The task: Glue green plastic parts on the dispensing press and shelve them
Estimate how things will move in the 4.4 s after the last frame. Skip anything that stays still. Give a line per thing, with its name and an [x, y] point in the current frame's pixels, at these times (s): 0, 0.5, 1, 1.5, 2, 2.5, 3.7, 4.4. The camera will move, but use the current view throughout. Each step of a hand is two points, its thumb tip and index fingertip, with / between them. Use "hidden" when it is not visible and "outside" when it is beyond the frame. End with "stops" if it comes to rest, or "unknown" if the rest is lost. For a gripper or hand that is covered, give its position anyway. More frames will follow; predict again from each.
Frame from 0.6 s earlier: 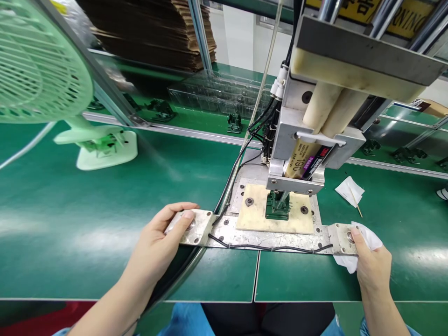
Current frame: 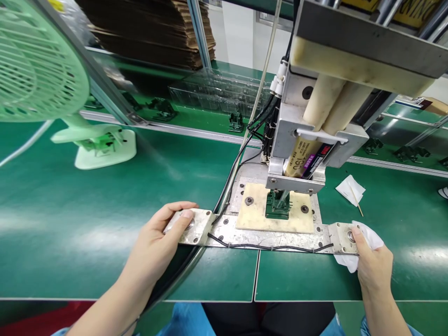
green plastic part: [277, 204] [277, 204] [277, 204] [277, 204] [277, 204] [277, 204] [272, 286] [280, 304]
white wiping tissue: [358, 246] [359, 247] [359, 247] [359, 246] [359, 247] [359, 246] hidden [312, 316]

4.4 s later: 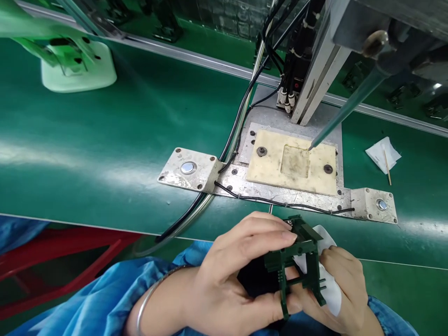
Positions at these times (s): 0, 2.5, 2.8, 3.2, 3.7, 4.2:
green plastic part: hidden [185, 52] [197, 111] [182, 119] [294, 165] [295, 158]
white wiping tissue: [328, 273] hidden [377, 232] stops
left hand: [301, 305]/[306, 240] [193, 50]/[186, 54] [197, 115]/[198, 119] [196, 119]/[163, 80] [316, 169]/[298, 144] [291, 176]/[286, 115]

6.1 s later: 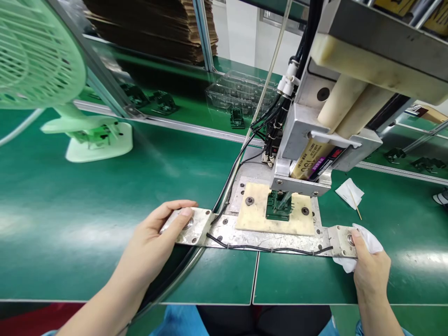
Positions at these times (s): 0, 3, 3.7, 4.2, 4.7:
green plastic part: [279, 205] [279, 205] [279, 202] [263, 279] [262, 283]
white wiping tissue: [358, 247] [362, 247] [355, 249] [359, 248] [342, 303]
right hand: [350, 230]/[353, 233] [354, 231]/[357, 232] [347, 231]/[347, 236] [352, 232]/[352, 234] [300, 302]/[312, 309]

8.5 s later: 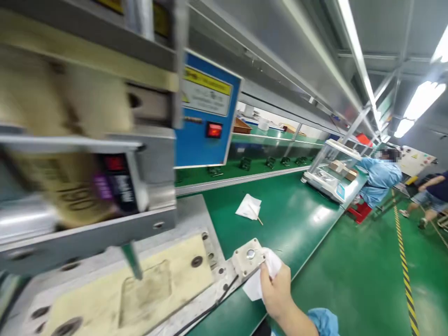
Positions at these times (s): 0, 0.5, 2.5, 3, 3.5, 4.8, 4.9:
green plastic part: outside outside [148, 290] stops
white wiping tissue: [265, 274] [269, 278] [259, 258] [259, 260] [264, 266] stops
right hand: [261, 264]/[254, 253] [265, 271]/[263, 265] [248, 244]/[246, 249] [250, 246]/[249, 252] [254, 252]/[254, 249] [256, 252]/[260, 249] [256, 252]/[260, 249]

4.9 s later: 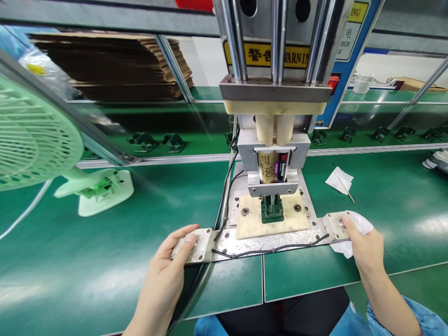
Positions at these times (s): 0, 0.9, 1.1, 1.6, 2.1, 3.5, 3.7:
green plastic part: [272, 209] [272, 209] [272, 209] [271, 207] [259, 236] [275, 304] [274, 299]
white wiping tissue: [352, 233] [353, 234] [353, 234] [355, 234] [356, 232] [312, 314] [315, 310]
left hand: [196, 232]/[197, 229] [197, 233]/[197, 228] [196, 233]/[193, 229] [271, 220]/[260, 189] [272, 219]/[268, 219] outside/[255, 292] outside/[257, 284]
right hand: [343, 217]/[345, 217] [343, 217]/[345, 218] [343, 217]/[346, 219] [344, 218]/[349, 222] [345, 218]/[350, 220] [290, 308]/[288, 311] [296, 304]/[287, 293]

